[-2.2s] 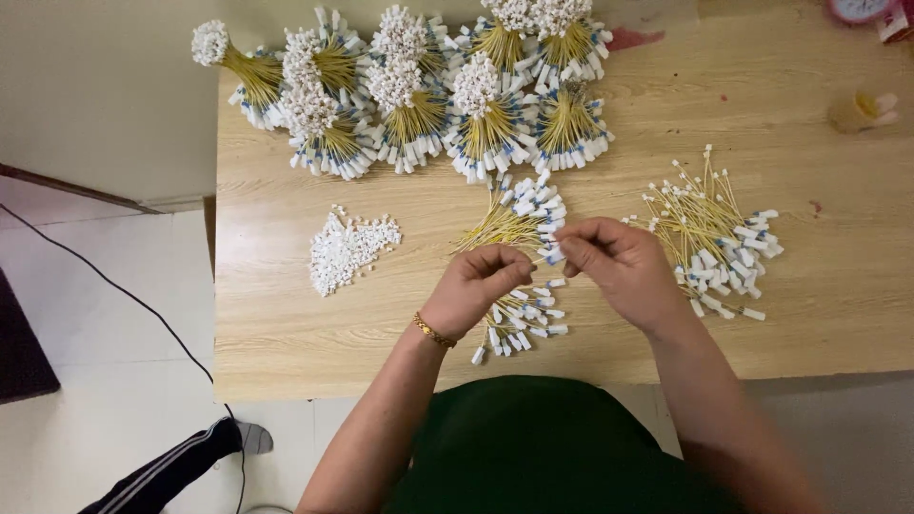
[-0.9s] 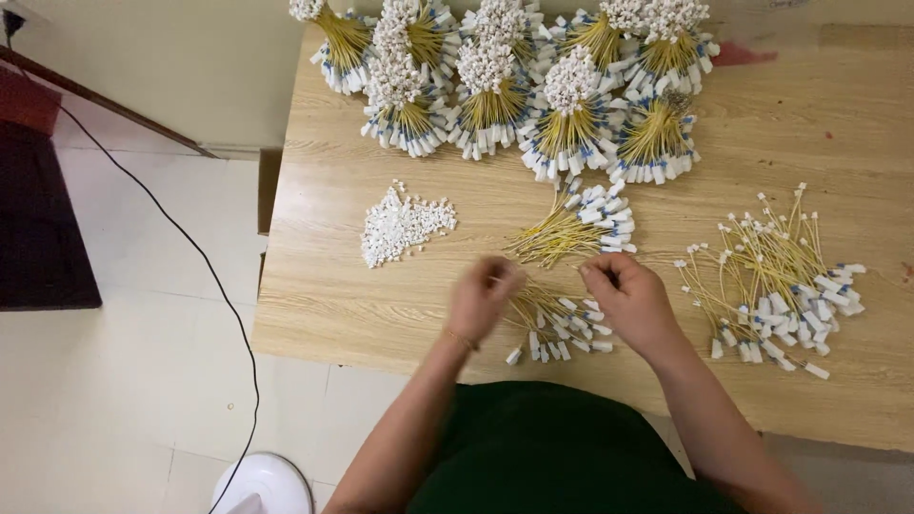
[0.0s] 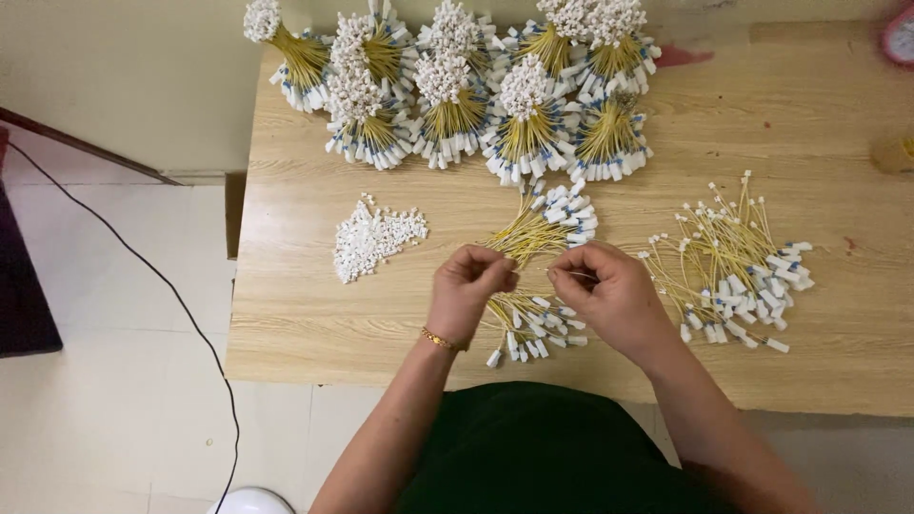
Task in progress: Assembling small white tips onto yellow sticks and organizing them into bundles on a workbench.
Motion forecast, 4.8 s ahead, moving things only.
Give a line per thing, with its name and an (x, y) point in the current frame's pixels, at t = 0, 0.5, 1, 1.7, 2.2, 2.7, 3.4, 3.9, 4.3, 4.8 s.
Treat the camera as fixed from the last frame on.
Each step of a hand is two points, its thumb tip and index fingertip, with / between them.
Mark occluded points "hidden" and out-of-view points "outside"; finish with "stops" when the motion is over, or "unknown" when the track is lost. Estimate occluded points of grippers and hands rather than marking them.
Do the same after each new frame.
left hand: (512, 264)/(502, 257) (533, 273)/(534, 263) (529, 276)/(532, 265) (529, 276)/(534, 266) (532, 278)/(535, 268) (529, 273)/(531, 266) (519, 266)/(521, 258) (529, 275)/(531, 266) stops
right hand: (550, 278)/(554, 270) (553, 274)/(558, 271) (555, 274)/(560, 274) (554, 273)/(559, 277) (555, 274)/(562, 281) (552, 274)/(551, 274) (559, 261)/(546, 267) (549, 270)/(558, 277) stops

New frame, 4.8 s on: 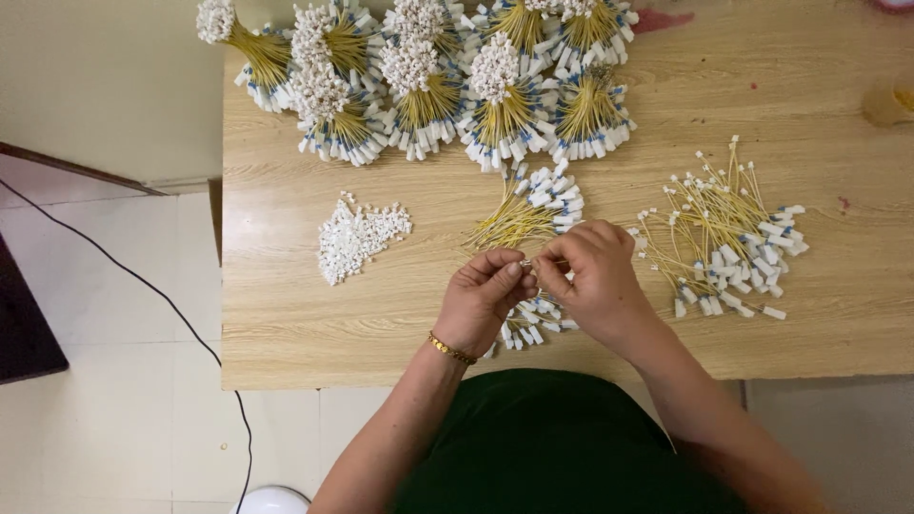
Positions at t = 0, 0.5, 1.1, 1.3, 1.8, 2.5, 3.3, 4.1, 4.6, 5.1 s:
yellow stick with blue-white cap: (570, 263) (591, 278) (677, 251) hidden hidden hidden hidden hidden hidden hidden
yellow stick with blue-white cap: hidden hidden hidden hidden (543, 214) (555, 225) (534, 257) (543, 250) stops
small white tip: (524, 264) (534, 275) (632, 235) hidden hidden hidden hidden hidden hidden hidden
left hand: (518, 268)/(520, 259) (519, 276)/(519, 265) (502, 214)/(494, 212) (498, 214)/(491, 216) (518, 238)/(516, 239) (497, 255)/(500, 257) (475, 255)/(473, 257) (447, 243)/(443, 238) (499, 252)/(505, 239) (499, 255)/(504, 243)
right hand: (539, 261)/(546, 263) (546, 279)/(555, 275) (634, 249)/(651, 237) (608, 235)/(616, 228) (554, 203)/(549, 208) (586, 217)/(568, 203) (514, 265)/(513, 260) (514, 253)/(513, 250) (518, 254)/(521, 253) (517, 256)/(519, 263)

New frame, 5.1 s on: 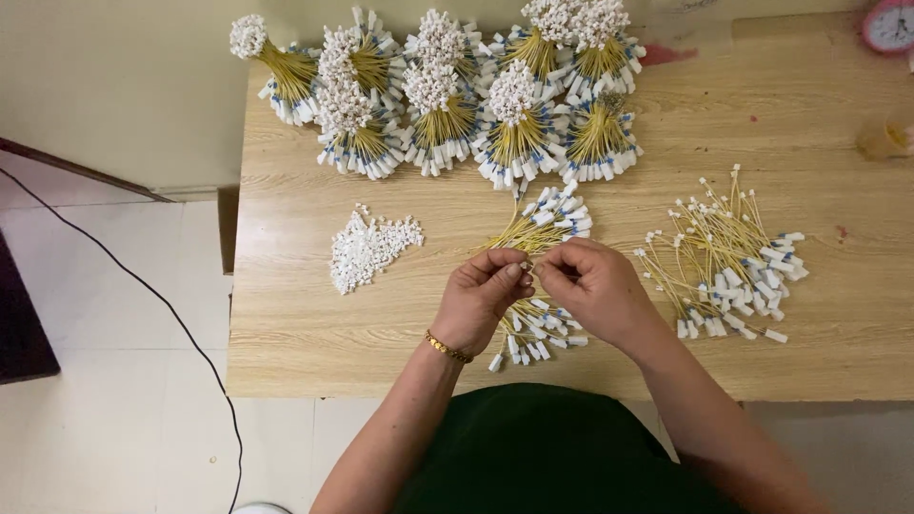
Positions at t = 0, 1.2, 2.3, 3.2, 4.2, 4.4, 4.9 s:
yellow stick with blue-white cap: (563, 268) (566, 273) (561, 266) (566, 267) (705, 263) hidden hidden
left hand: (518, 268)/(522, 257) (521, 270)/(526, 263) (518, 261)/(521, 253) (520, 266)/(523, 258) (485, 258)/(479, 251) (502, 233)/(495, 227) (514, 230)/(507, 227)
right hand: (539, 268)/(541, 275) (542, 274)/(551, 281) (539, 264)/(536, 260) (545, 263)/(549, 267) (685, 256)/(687, 250) (650, 262)/(650, 252) (581, 254)/(580, 245)

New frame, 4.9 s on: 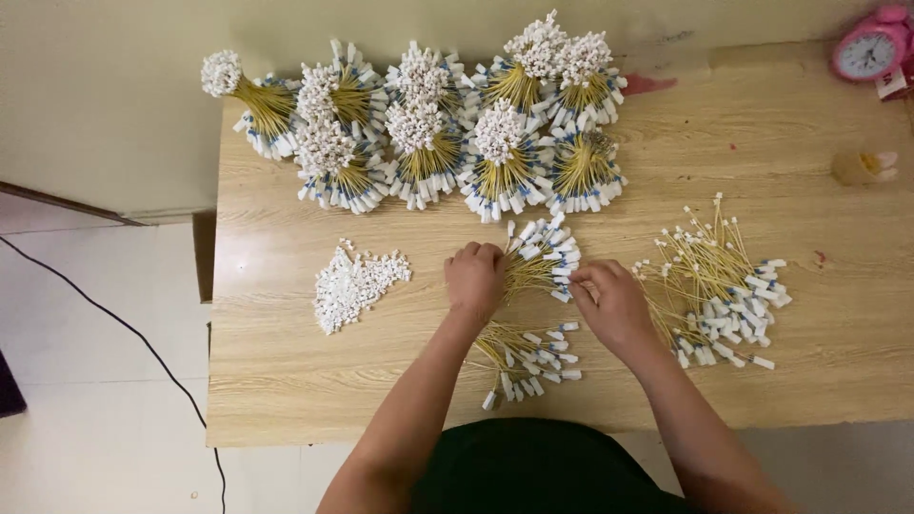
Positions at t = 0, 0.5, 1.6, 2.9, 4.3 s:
yellow stick with blue-white cap: (540, 276) (547, 283) (557, 281) (552, 287) (561, 306)
left hand: (504, 261)/(497, 258) (524, 303)/(527, 306) (498, 306)/(503, 306) (414, 278)/(405, 281) (514, 307)/(515, 293)
right hand: (574, 288)/(572, 280) (549, 275)/(542, 260) (587, 260)/(615, 242) (531, 290)/(530, 290) (541, 308)/(541, 308)

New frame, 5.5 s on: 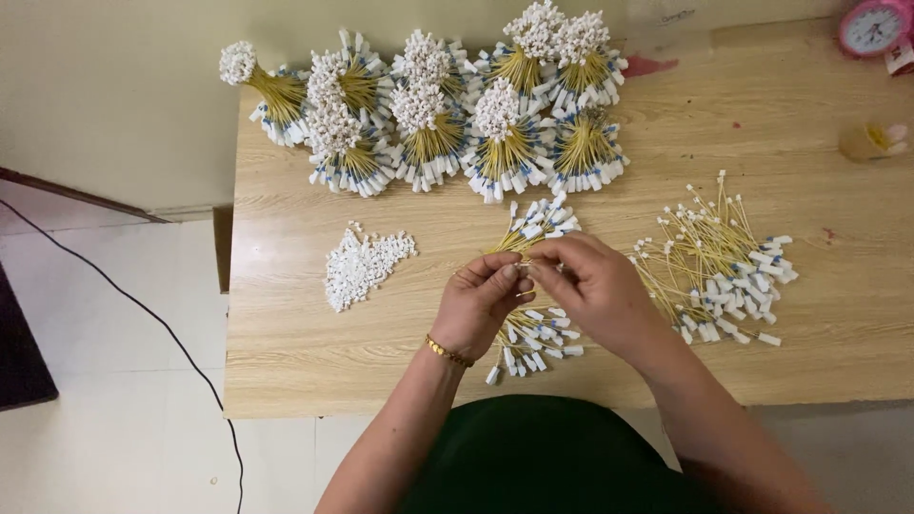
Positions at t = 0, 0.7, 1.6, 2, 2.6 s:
yellow stick with blue-white cap: (557, 267) (548, 267) (561, 264) (562, 265) (578, 276)
right hand: (537, 264)/(528, 263) (529, 274)/(526, 273) (535, 258)/(535, 259) (538, 257)/(538, 261) (543, 267)/(546, 269)

